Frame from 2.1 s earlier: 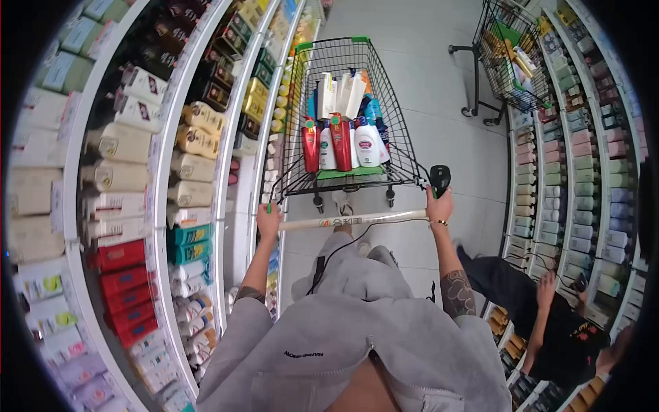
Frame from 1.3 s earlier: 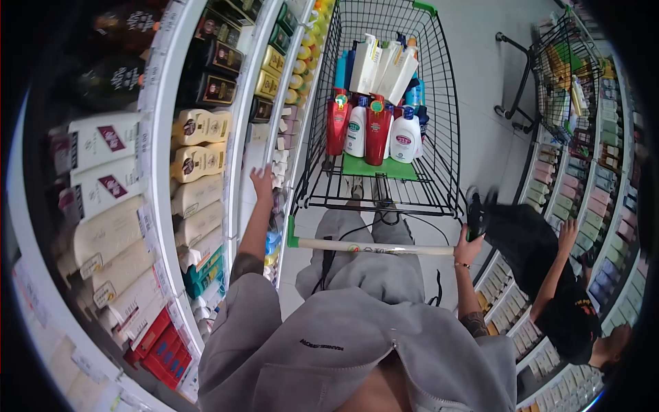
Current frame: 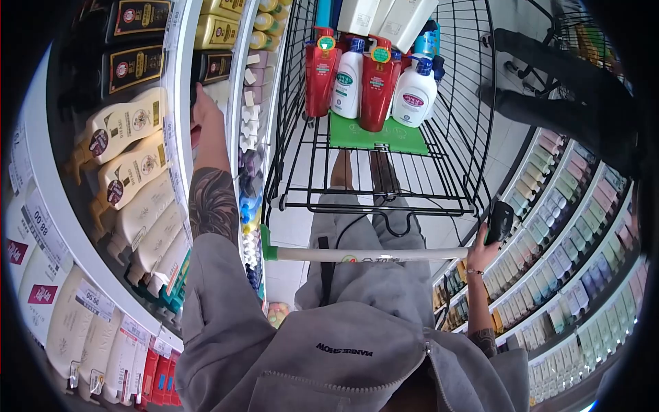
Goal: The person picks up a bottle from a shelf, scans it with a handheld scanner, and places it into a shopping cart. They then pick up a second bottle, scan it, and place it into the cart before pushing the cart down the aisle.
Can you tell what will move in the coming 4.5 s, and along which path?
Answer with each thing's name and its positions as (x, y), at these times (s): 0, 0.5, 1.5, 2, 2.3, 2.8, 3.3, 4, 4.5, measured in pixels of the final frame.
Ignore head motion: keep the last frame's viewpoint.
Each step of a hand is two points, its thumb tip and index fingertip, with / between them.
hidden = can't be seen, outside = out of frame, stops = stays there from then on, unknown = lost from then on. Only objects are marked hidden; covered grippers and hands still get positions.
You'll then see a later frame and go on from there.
black handheld barcode scanner: (499, 221) (500, 221) (499, 219) (509, 242) (512, 237) (444, 304) (409, 349) (403, 349) (408, 392)
cream pump bottle with gray band: (215, 101) (210, 105) (226, 175) (222, 245) (196, 328) (243, 328) (270, 323) (273, 383) (314, 397)
left hand: (204, 82)/(209, 102) (199, 116)/(197, 126) (216, 194)/(215, 192) (227, 261)/(197, 262) (193, 363)/(150, 333) (184, 303)/(219, 289) (192, 293)/(255, 274) (220, 354)/(268, 371) (294, 385)/(333, 384)
right hand: (486, 225)/(492, 225) (486, 224)/(489, 226) (484, 224)/(491, 227) (492, 248)/(504, 245) (487, 248)/(505, 242) (426, 340)/(449, 308) (402, 388)/(419, 336) (399, 384)/(412, 337) (422, 411)/(414, 380)

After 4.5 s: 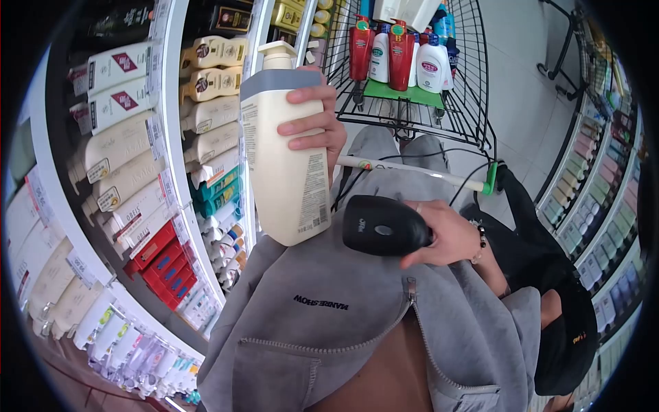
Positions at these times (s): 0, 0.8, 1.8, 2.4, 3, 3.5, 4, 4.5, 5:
wire shopping cart with green trim: (404, 67) (412, 68) (415, 62) (413, 62) (415, 57) (412, 57) (412, 56) (410, 58) (406, 57)
black handheld barcode scanner: (384, 227) (516, 147) (506, 146) (504, 149) (504, 151) (504, 155) stops
cream pump bottle with gray band: (287, 152) (359, 81) (456, 0) outside outside outside outside outside outside
left hand: (279, 100)/(300, 72) (325, 48)/(360, 52) outside outside outside outside outside outside outside
right hand: (401, 274)/(391, 214) (505, 155)/(514, 159) (497, 155)/(511, 153) (496, 158)/(509, 155) (496, 158)/(509, 158) (495, 160)/(507, 160) stops

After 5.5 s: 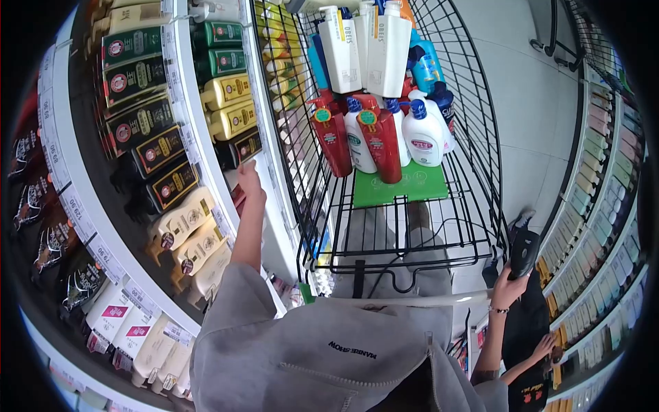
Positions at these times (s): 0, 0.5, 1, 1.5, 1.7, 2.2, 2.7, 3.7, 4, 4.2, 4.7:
wire shopping cart with green trim: (389, 144) (391, 152) (391, 152) (390, 154) (392, 154) (393, 163) (404, 178) (413, 217) (438, 292) (438, 292) (421, 201)
black handheld barcode scanner: (523, 251) (527, 254) (528, 254) (526, 253) (526, 251) (525, 248) (524, 248) (532, 287) (461, 377) (451, 383) (521, 265)
cream pump bottle with gray band: hidden hidden (241, 171) (244, 175) (245, 174) (254, 181) (283, 216) (279, 377) (371, 372) (372, 370) (383, 245)
left hand: (253, 161)/(248, 160) (232, 178)/(239, 178) (228, 165)/(238, 167) (238, 174)/(250, 186) (239, 174)/(250, 189) (253, 189)/(250, 191) (271, 215)/(277, 209) (219, 358)/(229, 355) (292, 361)/(359, 329) (297, 355)/(368, 328) (347, 223)/(327, 197)
right hand: (510, 262)/(526, 258) (513, 262)/(521, 261) (513, 261)/(520, 260) (512, 261)/(520, 260) (511, 259)/(519, 259) (511, 260)/(520, 258) (510, 260)/(522, 256) (518, 302)/(528, 293) (458, 392)/(464, 375) (450, 395)/(452, 380) (510, 278)/(523, 272)

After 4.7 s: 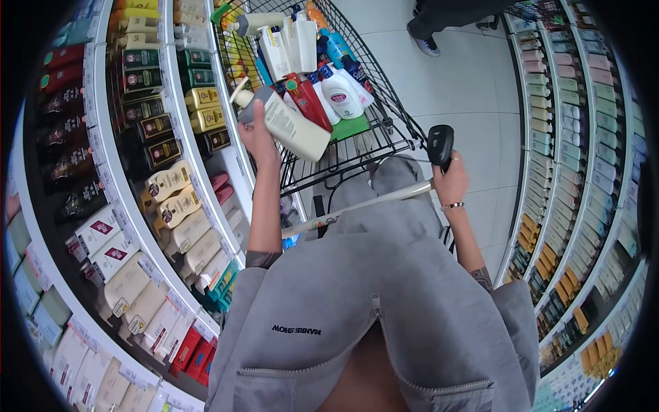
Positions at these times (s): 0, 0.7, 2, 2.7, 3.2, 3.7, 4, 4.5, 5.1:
wire shopping cart with green trim: (321, 108) (322, 98) (293, 85) (258, 40) outside outside outside outside outside
black handheld barcode scanner: (441, 145) (441, 139) (439, 135) (411, 65) (396, 2) outside outside outside outside
cream pump bottle with gray band: (288, 125) (361, 87) outside stops
left hand: (258, 104)/(252, 108) (364, 77)/(337, 77) (255, 211)/(260, 213) (216, 149)/(217, 151) unknown
right hand: (438, 161)/(448, 152) (434, 154)/(446, 148) (430, 147)/(440, 145) (401, 75)/(417, 80) (374, 8)/(405, 16) outside outside outside outside

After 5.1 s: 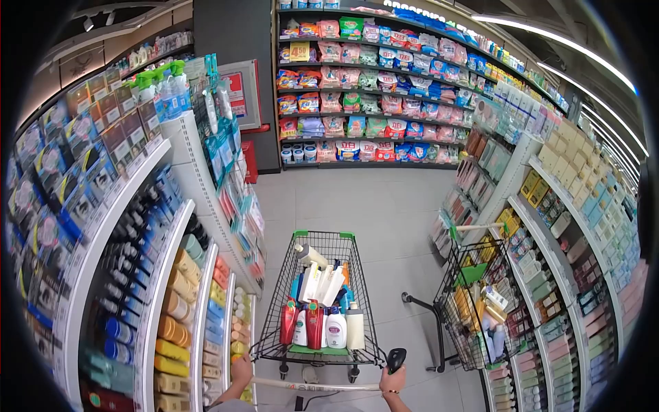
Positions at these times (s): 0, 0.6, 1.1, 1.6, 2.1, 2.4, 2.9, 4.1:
wire shopping cart with green trim: (320, 312) (317, 264) (331, 228) (337, 206) (332, 186) (327, 176) (328, 161) (338, 149)
black handheld barcode scanner: (395, 358) (398, 304) (398, 259) (397, 230) (388, 213) (382, 207) (375, 188) (375, 159)
left hand: (246, 354)/(246, 364) (265, 309)/(259, 313) (273, 271)/(268, 275) (290, 252)/(286, 255) (287, 222)/(286, 225) (286, 206)/(283, 209) (289, 184)/(285, 185) (317, 90)/(317, 89)
right hand: (387, 368)/(398, 366) (388, 309)/(401, 311) (389, 263)/(399, 267) (392, 235)/(400, 237) (382, 216)/(390, 218) (375, 208)/(378, 216) (368, 188)/(372, 196) (372, 164)/(378, 162)

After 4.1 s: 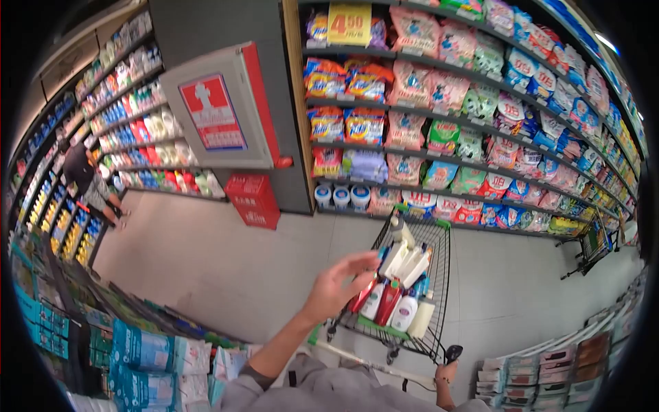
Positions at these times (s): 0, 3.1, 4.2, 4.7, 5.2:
wire shopping cart with green trim: (398, 290) hidden hidden hidden (452, 280)
black handheld barcode scanner: (453, 354) hidden hidden hidden (382, 256)

